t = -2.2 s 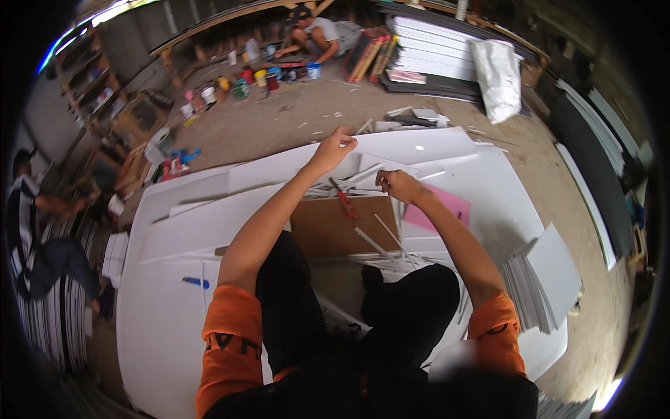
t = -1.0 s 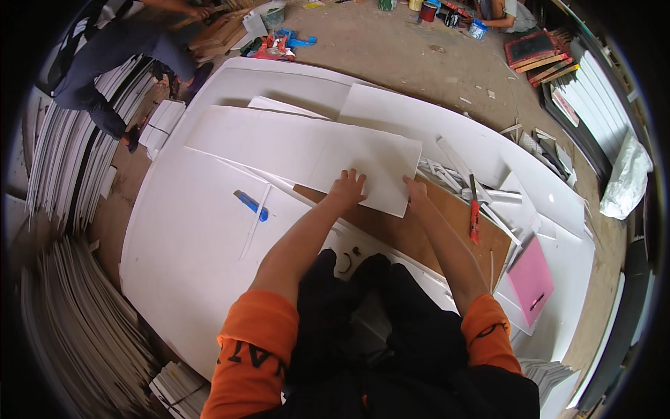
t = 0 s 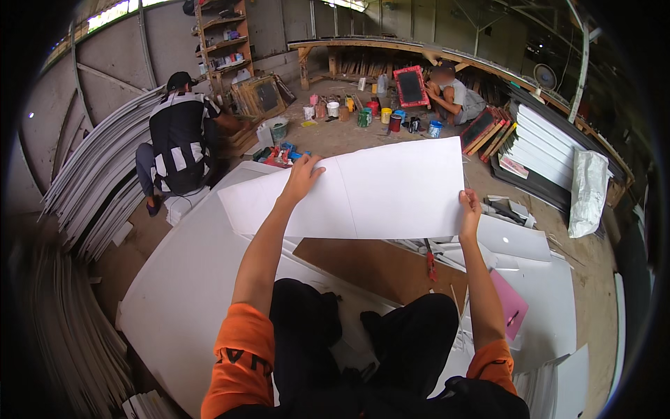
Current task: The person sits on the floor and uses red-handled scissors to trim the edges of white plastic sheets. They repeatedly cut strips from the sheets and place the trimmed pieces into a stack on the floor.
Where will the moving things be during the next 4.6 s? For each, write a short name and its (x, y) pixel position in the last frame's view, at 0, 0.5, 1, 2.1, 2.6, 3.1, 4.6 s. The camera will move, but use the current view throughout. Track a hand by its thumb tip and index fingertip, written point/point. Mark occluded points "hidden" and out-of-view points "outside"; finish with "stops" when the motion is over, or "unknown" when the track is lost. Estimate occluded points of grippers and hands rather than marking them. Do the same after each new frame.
long white plastic sheet: (345, 196) (358, 217) (367, 216) (346, 229) (348, 231) (348, 233) hidden
red-handled cutting tool: (430, 262) (430, 262) (430, 255) (394, 236) stops
left hand: (324, 171)/(321, 159) (361, 205)/(371, 199) (364, 216)/(369, 210) (395, 213)/(389, 215) stops
right hand: (464, 192)/(462, 190) (441, 230)/(453, 226) (425, 267)/(436, 263) (389, 236)/(392, 243) (389, 234)/(393, 240) (390, 235)/(392, 239) (397, 240)/(399, 251)

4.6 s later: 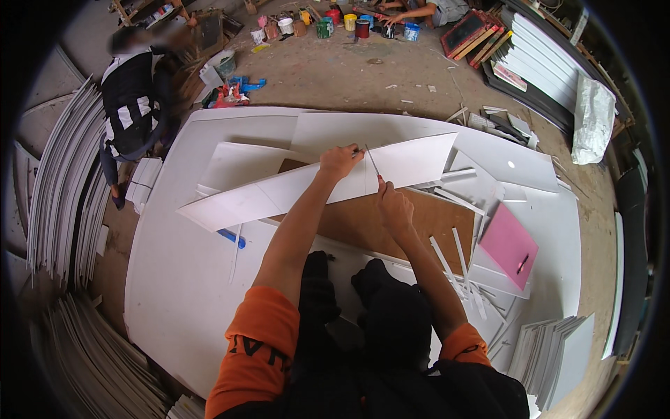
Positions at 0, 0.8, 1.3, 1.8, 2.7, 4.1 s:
red-handled cutting tool: (380, 180) (374, 164) (372, 158) (376, 167) (379, 186) (371, 168)
right hand: (382, 183)/(387, 194) (373, 161)/(375, 178) (369, 166)/(378, 165) (378, 175)/(382, 174) (370, 170)/(373, 167) (372, 179)/(375, 174)

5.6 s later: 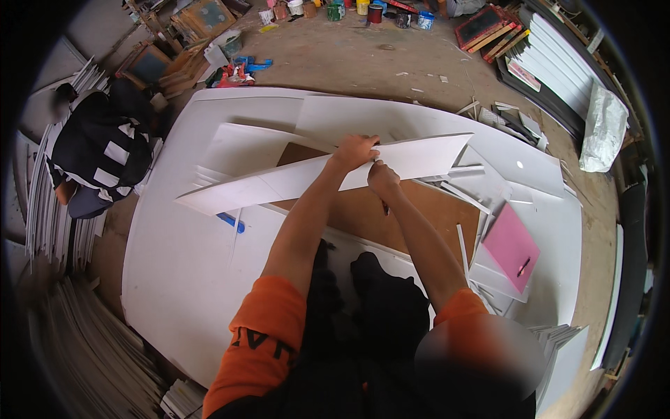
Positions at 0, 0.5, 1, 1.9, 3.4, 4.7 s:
red-handled cutting tool: (381, 189) (379, 182) (381, 194) (377, 190) (380, 200) (380, 203)
left hand: (377, 153)/(373, 140) (375, 154)/(368, 144) (375, 161)/(369, 150) (375, 158)/(367, 150) (376, 160)/(370, 154) (375, 158)/(371, 154)
right hand: (374, 171)/(378, 170) (376, 181)/(380, 179) (374, 179)/(378, 175) (374, 183)/(377, 180) (374, 192)/(379, 189) (373, 196)/(378, 195)

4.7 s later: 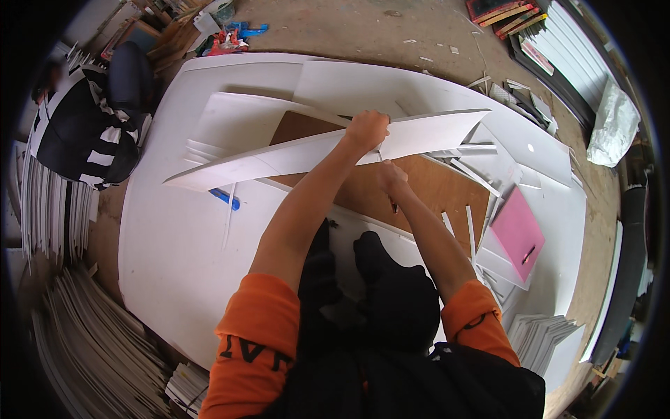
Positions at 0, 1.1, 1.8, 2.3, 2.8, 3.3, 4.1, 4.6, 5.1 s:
long white plastic sheet: (322, 150) (322, 149) (317, 140) (256, 156) (242, 163) stops
red-handled cutting tool: (387, 180) (383, 183) (381, 178) (389, 178) (416, 129) (417, 82) (462, 97) (448, 137) (425, 144)
short white plastic sheet piece: hidden hidden hidden (348, 76) (396, 69) (365, 96) (374, 111) (353, 143) (349, 140)
left hand: (385, 133)/(381, 128) (385, 132)/(379, 126) (378, 118)/(372, 107) (324, 87)/(315, 79) (370, 50)/(355, 38) (385, 96)/(366, 80) (352, 25)/(304, 6) (385, 106)/(375, 87) (378, 111)/(385, 97)
right hand: (380, 173)/(385, 171) (380, 180)/(384, 176) (380, 180)/(383, 177) (386, 175)/(392, 176) (412, 107)/(415, 112) (433, 48)/(410, 61) (460, 115)/(445, 93) (442, 121)/(444, 122) (421, 137)/(425, 140)

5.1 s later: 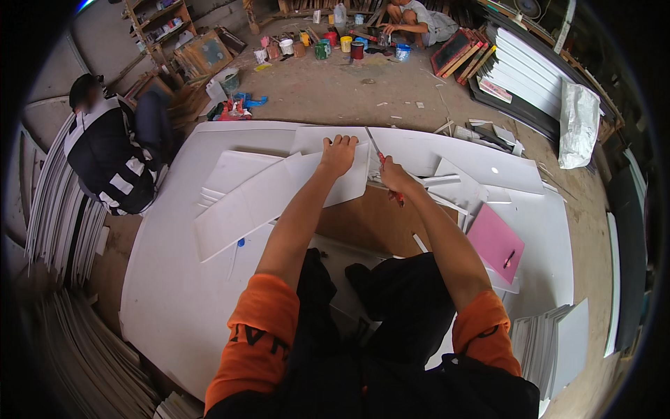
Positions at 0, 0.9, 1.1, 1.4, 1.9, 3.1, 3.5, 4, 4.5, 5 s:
left hand: (349, 152)/(353, 141) (363, 148)/(359, 140) (363, 150)/(360, 141) (363, 147)/(359, 139) (360, 154)/(357, 141) (366, 158)/(364, 147) (375, 146)/(370, 142) stops
right hand: (381, 165)/(386, 169) (381, 158)/(385, 169) (381, 162)/(385, 175) (379, 165)/(382, 179) (376, 163)/(381, 178) (377, 157)/(376, 174) (374, 155)/(377, 171) (376, 159)/(377, 175) (373, 156)/(373, 173) (375, 164)/(375, 180)

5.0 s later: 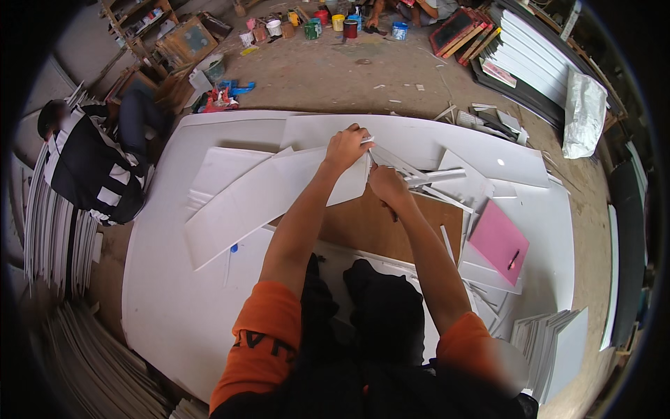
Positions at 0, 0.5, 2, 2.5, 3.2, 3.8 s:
right hand: (376, 166)/(376, 183) (369, 159)/(373, 175) (373, 180)/(378, 177) (375, 182)/(379, 180) (375, 184)/(379, 179) (373, 188)/(377, 183)

